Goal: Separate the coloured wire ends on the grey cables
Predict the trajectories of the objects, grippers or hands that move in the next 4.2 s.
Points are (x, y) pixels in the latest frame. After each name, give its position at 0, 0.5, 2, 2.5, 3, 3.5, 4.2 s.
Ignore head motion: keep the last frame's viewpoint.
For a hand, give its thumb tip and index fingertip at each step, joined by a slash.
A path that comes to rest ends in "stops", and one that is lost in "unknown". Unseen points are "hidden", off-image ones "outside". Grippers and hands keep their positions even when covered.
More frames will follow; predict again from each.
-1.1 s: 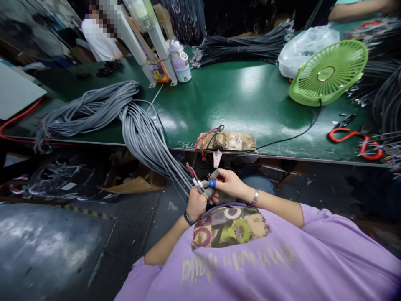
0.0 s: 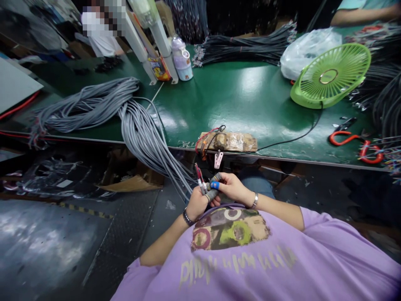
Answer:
left hand: (220, 189)/(218, 194) (214, 186)/(213, 191) (219, 180)/(215, 184) (220, 176)/(217, 180) (220, 177)/(217, 181) (220, 179)/(217, 184) (218, 177)/(216, 181)
right hand: (210, 184)/(214, 185) (210, 181)/(214, 183) (222, 151)/(216, 161) (218, 151)/(213, 156) (219, 150)/(214, 158) (221, 151)/(215, 161) (218, 150)/(213, 158)

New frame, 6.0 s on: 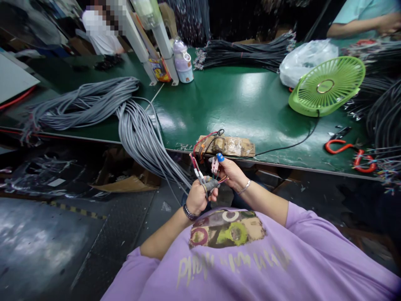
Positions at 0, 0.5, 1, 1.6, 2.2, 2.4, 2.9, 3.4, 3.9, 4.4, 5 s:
left hand: (218, 181)/(214, 185) (215, 183)/(212, 189) (214, 181)/(213, 186) (216, 182)/(215, 188) (215, 184)/(214, 190) (213, 181)/(212, 187) (215, 180)/(214, 187) (214, 183)/(214, 189) (223, 194)/(220, 200) (218, 187)/(218, 194) (209, 184)/(210, 189)
right hand: (217, 152)/(214, 162) (218, 153)/(212, 164) (217, 155)/(212, 162) (216, 156)/(211, 161) (220, 154)/(212, 163) (216, 157)/(213, 164) (217, 159)/(213, 164) (219, 159)/(213, 170) (215, 190)/(217, 191) (218, 185)/(219, 185) (210, 182)/(215, 183)

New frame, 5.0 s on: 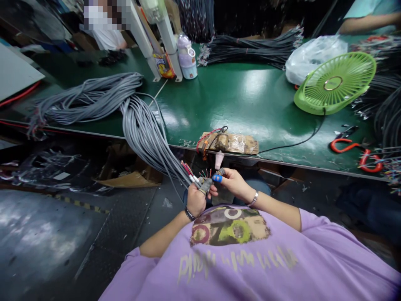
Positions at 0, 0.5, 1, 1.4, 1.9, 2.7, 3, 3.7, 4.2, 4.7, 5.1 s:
left hand: (212, 180)/(212, 185) (211, 180)/(212, 186) (217, 184)/(217, 192) (214, 182)/(214, 189) (217, 178)/(216, 184) (217, 179)/(217, 185) (215, 178)/(214, 183) (216, 176)/(215, 182) (217, 176)/(216, 183) (225, 187)/(221, 193) (218, 182)/(219, 189)
right hand: (213, 178)/(217, 180) (218, 176)/(217, 179) (213, 179)/(214, 180) (215, 179)/(214, 178) (222, 157)/(218, 165) (222, 151)/(214, 159) (222, 151)/(215, 160) (222, 150)/(214, 160) (226, 149)/(215, 161) (218, 182)/(219, 183) (217, 178)/(219, 181)

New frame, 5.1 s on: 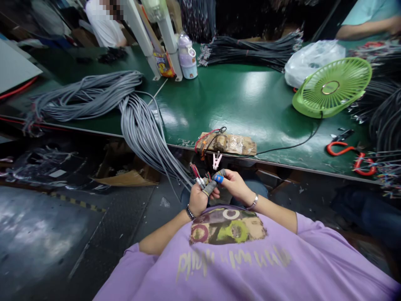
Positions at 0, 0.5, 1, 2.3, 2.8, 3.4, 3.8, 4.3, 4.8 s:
left hand: (215, 182)/(216, 189) (212, 177)/(212, 181) (215, 175)/(214, 182) (214, 179)/(214, 184) (217, 176)/(216, 182) (219, 187)/(217, 194) (211, 182)/(212, 188) (207, 179)/(208, 185) (208, 179)/(209, 183)
right hand: (214, 178)/(216, 181) (222, 152)/(214, 163) (222, 150)/(213, 159) (225, 153)/(216, 164) (221, 149)/(213, 158) (217, 184)/(218, 183) (212, 180)/(215, 180) (210, 179)/(214, 179) (218, 159)/(213, 169)

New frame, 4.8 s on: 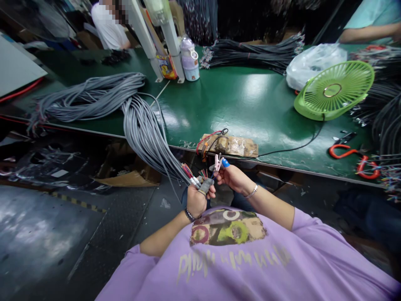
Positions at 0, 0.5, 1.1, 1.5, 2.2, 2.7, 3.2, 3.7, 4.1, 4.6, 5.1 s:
left hand: (210, 180)/(210, 185) (211, 182)/(211, 188) (212, 184)/(211, 189) (214, 181)/(213, 185) (215, 178)/(214, 185) (220, 189)/(217, 193) (214, 184)/(214, 189) (214, 184)/(214, 189) (216, 177)/(216, 181) (217, 176)/(217, 182) (223, 188)/(219, 194)
right hand: (220, 161)/(215, 171) (214, 178)/(215, 178) (217, 172)/(218, 175) (223, 157)/(218, 166) (224, 153)/(214, 163) (215, 183)/(216, 184) (217, 177)/(218, 180) (219, 170)/(221, 175) (223, 157)/(220, 167) (223, 152)/(215, 162) (217, 184)/(217, 184)

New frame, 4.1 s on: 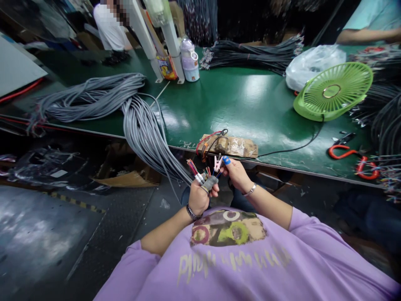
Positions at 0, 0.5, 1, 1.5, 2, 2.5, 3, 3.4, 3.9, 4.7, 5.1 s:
left hand: (215, 177)/(215, 181) (217, 176)/(216, 182) (222, 189)/(219, 194) (220, 186)/(218, 191) (212, 182)/(213, 188) (217, 177)/(218, 183) (216, 180)/(216, 185) (211, 175)/(212, 180) (215, 174)/(214, 180) (213, 182)/(214, 187) (208, 180)/(209, 185)
right hand: (223, 157)/(220, 167) (222, 152)/(214, 162) (216, 184)/(216, 184) (218, 181)/(219, 182) (216, 180)/(219, 182) (220, 153)/(213, 161) (225, 151)/(214, 163) (221, 154)/(213, 162) (221, 151)/(215, 160) (216, 176)/(217, 180) (225, 159)/(222, 167)

